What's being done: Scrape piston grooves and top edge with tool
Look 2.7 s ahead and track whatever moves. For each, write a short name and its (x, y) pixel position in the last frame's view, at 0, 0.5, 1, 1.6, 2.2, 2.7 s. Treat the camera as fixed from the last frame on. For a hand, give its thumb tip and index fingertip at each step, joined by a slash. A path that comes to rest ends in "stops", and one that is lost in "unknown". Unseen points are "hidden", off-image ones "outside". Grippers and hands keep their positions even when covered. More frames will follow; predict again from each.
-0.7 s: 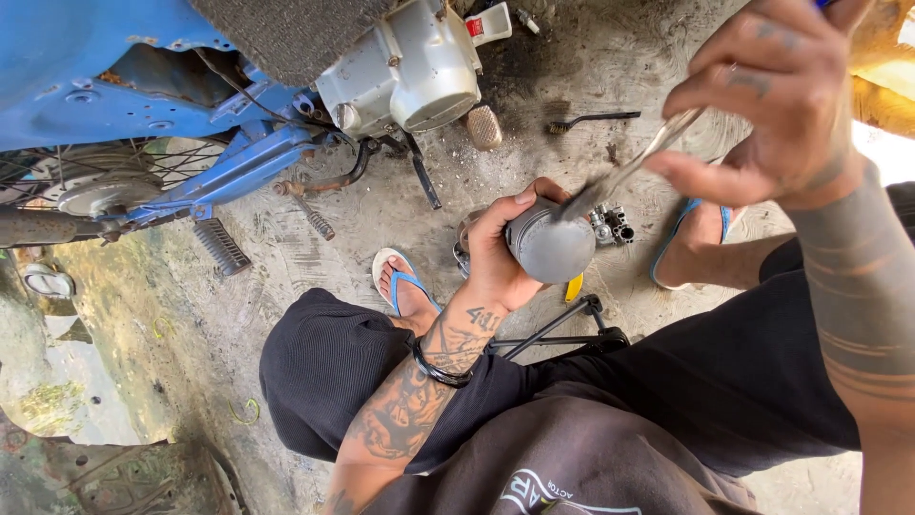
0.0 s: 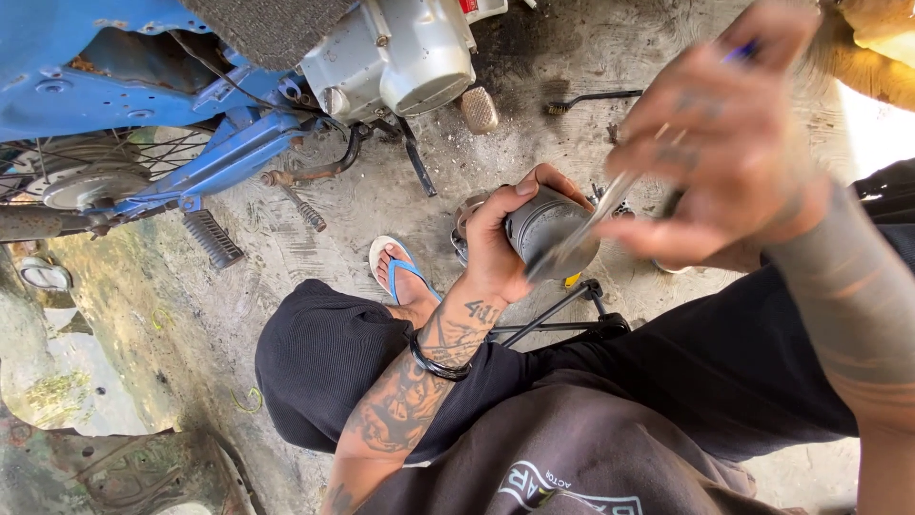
gray metal piston: (552, 236) (559, 240) (556, 236) (562, 235) (554, 233) (548, 216)
toothbrush-like cleaning brush with blue-tipped handle: (623, 186) (671, 123) (614, 192) (663, 130) (598, 212) (646, 92)
left hand: (531, 186)/(570, 197) (535, 189)/(564, 194) (538, 190)/(571, 203) (542, 188)/(559, 194) (538, 189)/(571, 199) (520, 177)/(535, 178)
right hand: (597, 236)/(617, 174) (648, 156)/(680, 103) (596, 244)/(610, 179) (634, 177)/(665, 117) (584, 262)/(601, 201) (626, 120)/(659, 82)

